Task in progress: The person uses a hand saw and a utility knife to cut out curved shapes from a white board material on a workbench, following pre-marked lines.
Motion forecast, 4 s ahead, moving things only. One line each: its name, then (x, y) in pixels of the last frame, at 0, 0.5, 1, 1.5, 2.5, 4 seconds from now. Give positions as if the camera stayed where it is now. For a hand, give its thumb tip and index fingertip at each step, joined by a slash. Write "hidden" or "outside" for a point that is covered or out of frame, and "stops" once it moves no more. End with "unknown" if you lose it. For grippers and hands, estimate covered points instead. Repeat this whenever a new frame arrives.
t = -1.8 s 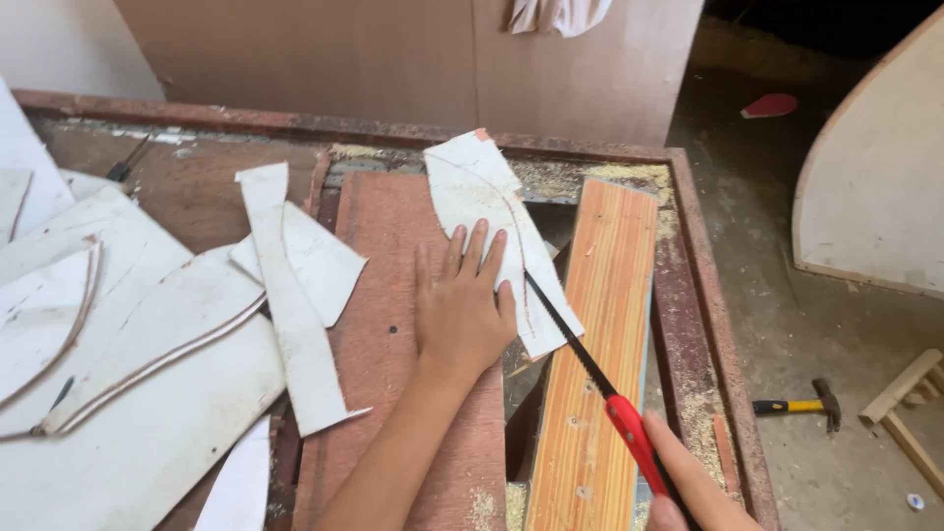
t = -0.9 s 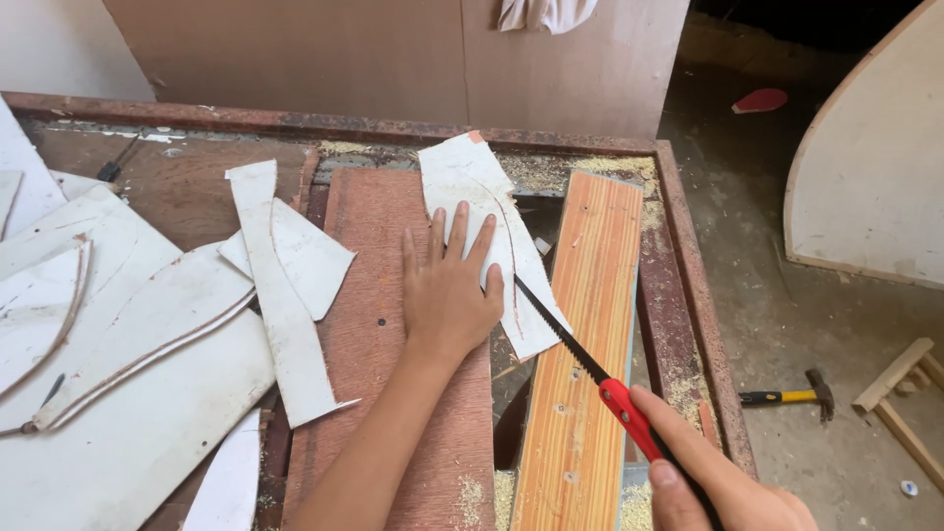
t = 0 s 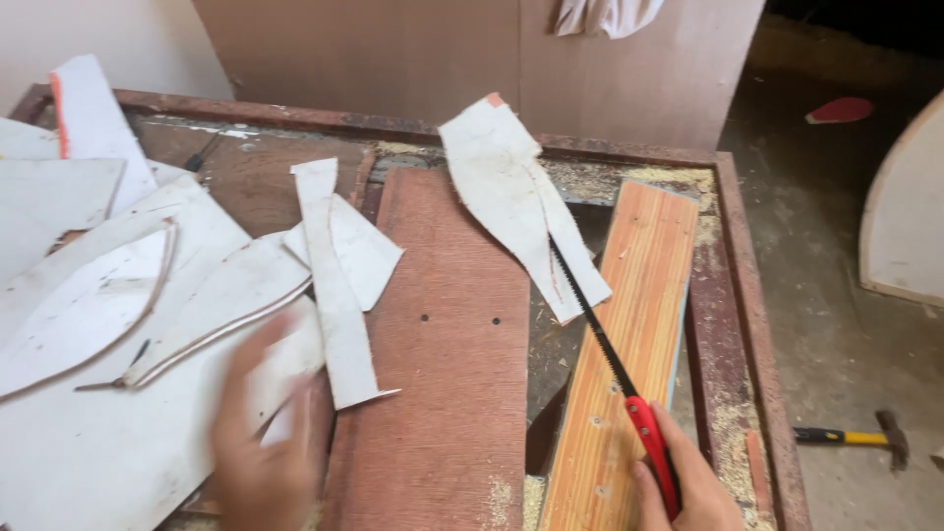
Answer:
red-handled hand saw: (636, 407) (641, 411) (600, 405) (631, 412) (651, 409) (573, 418)
white board piece with curved cut and orange corner: (519, 207) (519, 207) (519, 207) (515, 231) (521, 234) (516, 224)
left hand: (299, 381)/(278, 328) (211, 441)/(171, 401) (535, 293)/(533, 247) (544, 305)/(535, 253) (577, 386)/(542, 270) (578, 361)/(529, 259)
right hand: (641, 468)/(653, 402) (639, 457)/(658, 417) (601, 514)/(646, 414) (657, 496)/(670, 424) (698, 517)/(675, 407) outside/(556, 447)

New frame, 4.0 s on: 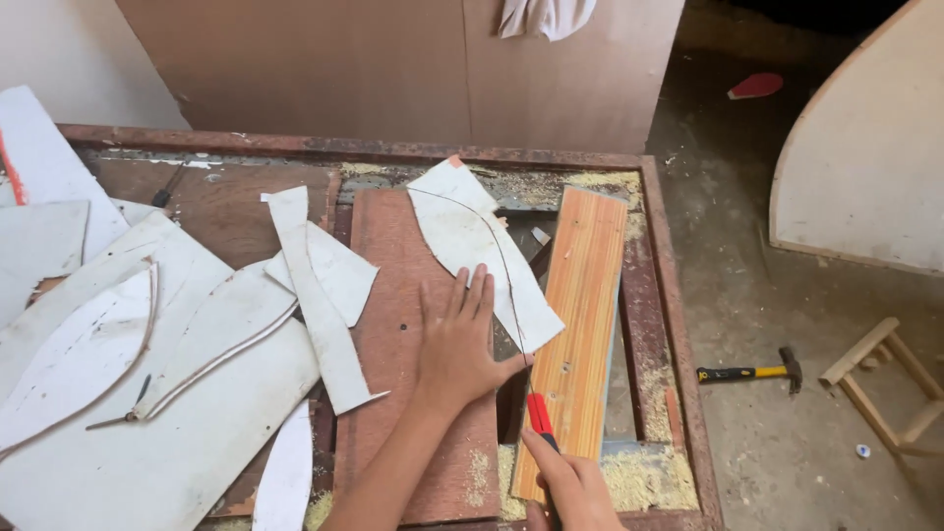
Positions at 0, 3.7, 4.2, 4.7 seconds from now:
red-handled hand saw: (535, 404) hidden hidden (790, 399)

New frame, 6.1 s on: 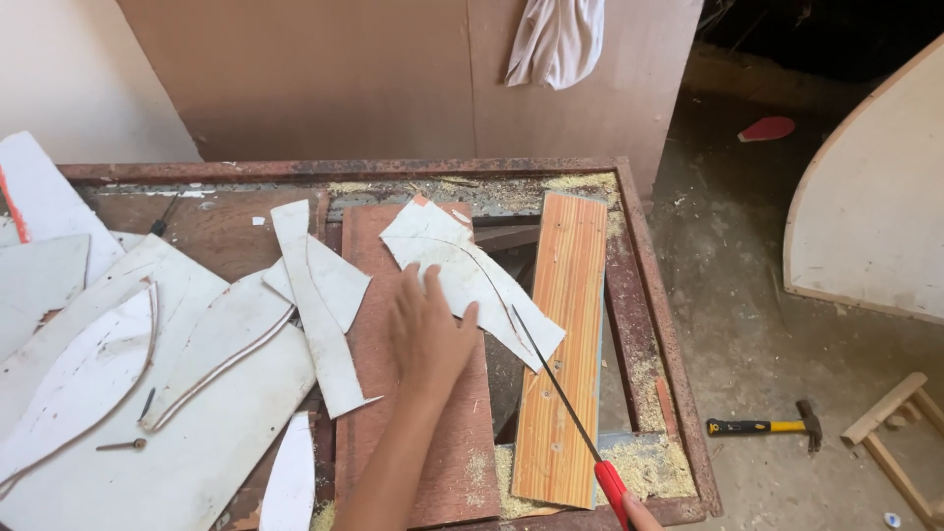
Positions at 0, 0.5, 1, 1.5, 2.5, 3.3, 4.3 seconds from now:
white board piece with curved cut and orange corner: (466, 277) (468, 264) (466, 260) (464, 259) (469, 255) stops
left hand: (472, 304)/(438, 273) (475, 289)/(451, 240) (488, 284)/(451, 230) (487, 286)/(447, 233) (494, 291)/(457, 235) (494, 286)/(458, 232) (485, 268)/(469, 231)

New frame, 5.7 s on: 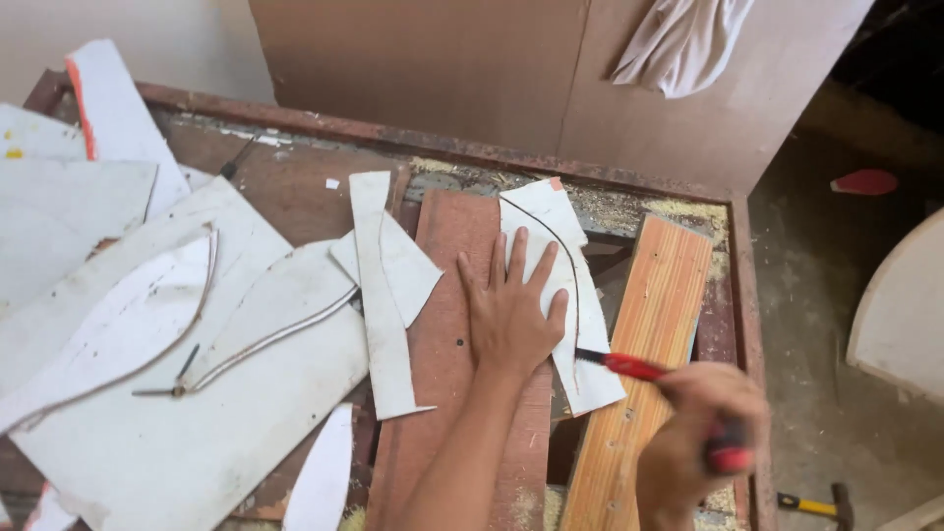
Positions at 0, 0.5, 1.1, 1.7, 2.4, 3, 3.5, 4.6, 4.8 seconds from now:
red-handled hand saw: (622, 364) (557, 405) (568, 381) (565, 406) (400, 429) (622, 396) (669, 476) (662, 455) (660, 438)
white board piece with curved cut and orange corner: (558, 289) (568, 293) (586, 271) (532, 285) (566, 289) (572, 295) (550, 260) (539, 255) (541, 253)
left hand: (565, 291)/(556, 240) (581, 414)/(565, 426) (560, 383)/(575, 410) (554, 404)/(570, 434) (384, 449)/(423, 461) (643, 423)/(632, 410) (548, 303)/(550, 244) (563, 297)/(544, 246) (564, 295)/(545, 245)
right hand: (622, 406)/(615, 429) (559, 516)/(576, 442) (602, 390)/(598, 376) (630, 386)/(637, 361) (637, 385)/(633, 365) (588, 471)/(602, 414) outside/(693, 503) outside/(686, 466) (692, 517)/(690, 451)

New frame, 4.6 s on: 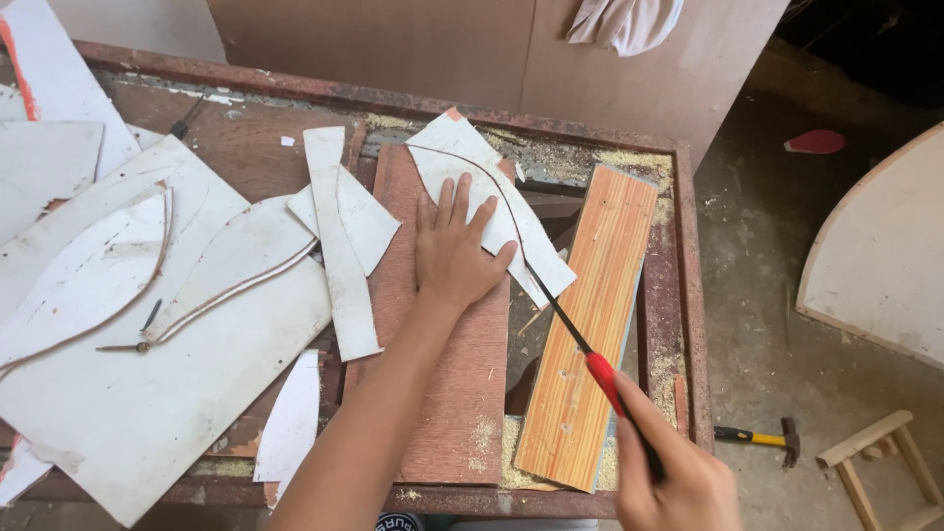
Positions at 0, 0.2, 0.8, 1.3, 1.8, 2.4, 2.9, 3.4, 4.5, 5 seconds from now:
red-handled hand saw: (597, 363) (597, 351) (553, 315) (553, 323) (555, 298) (551, 303) (526, 293) (538, 285) (534, 289) (544, 287)
left hand: (514, 243)/(493, 198) (515, 242)/(494, 197) (519, 245)/(498, 198) (521, 257)/(513, 210) (522, 260)/(526, 216) (519, 261)/(526, 218) (520, 263)/(527, 222) (518, 263)/(529, 227) (523, 263)/(532, 225) (526, 261)/(532, 219)
right hand: (622, 429)/(617, 369) (626, 413)/(624, 359) (565, 364)/(558, 316) (562, 376)/(560, 327) (589, 322)/(563, 290) (582, 339)/(557, 298) (544, 310)/(523, 288) (582, 275)/(560, 267) (567, 295)/(552, 291) (585, 277)/(577, 281)

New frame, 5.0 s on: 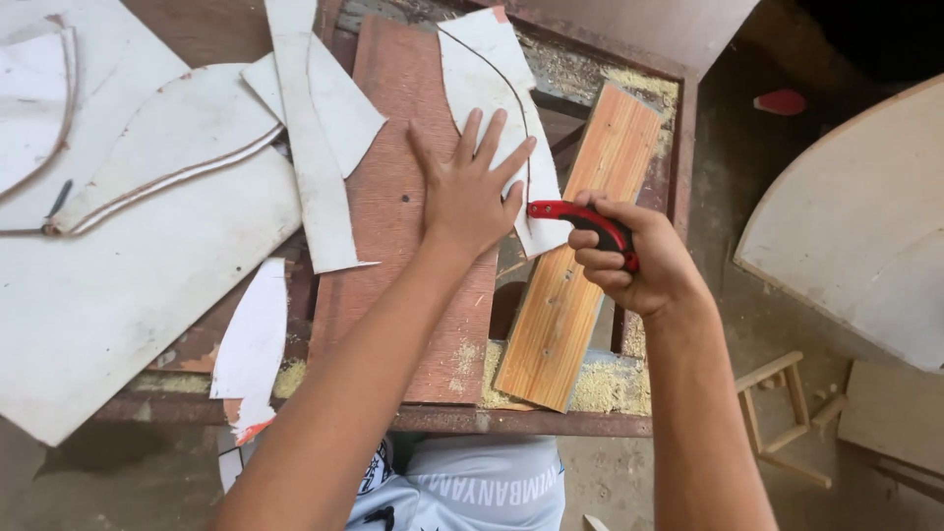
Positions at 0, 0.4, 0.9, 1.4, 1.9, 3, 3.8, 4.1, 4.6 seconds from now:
red-handled hand saw: (547, 209) (550, 247) (636, 263) (580, 283) (559, 236) (610, 274) (608, 292) (699, 320) (622, 305)
white board piece with curved cut and orange corner: (499, 127) (535, 122) (728, 136) (667, 83) (643, 51) outside outside (694, 3) (582, 38)
left hand: (525, 181)/(535, 134) (534, 192)/(467, 125) (594, 272)/(579, 299) (678, 162)/(592, 90) (618, 49)/(553, 72) outside/(569, 24) (668, 1)/(602, 42) (668, 19)/(609, 49) (548, 45)/(539, 67)
right hand: (593, 202)/(585, 206) (563, 309)/(547, 304) (640, 343)/(625, 340) (586, 335)/(572, 341) (560, 304)/(558, 271) (607, 373)/(581, 383) (568, 411)/(552, 400) (754, 447)/(735, 457) (616, 421)/(659, 330)

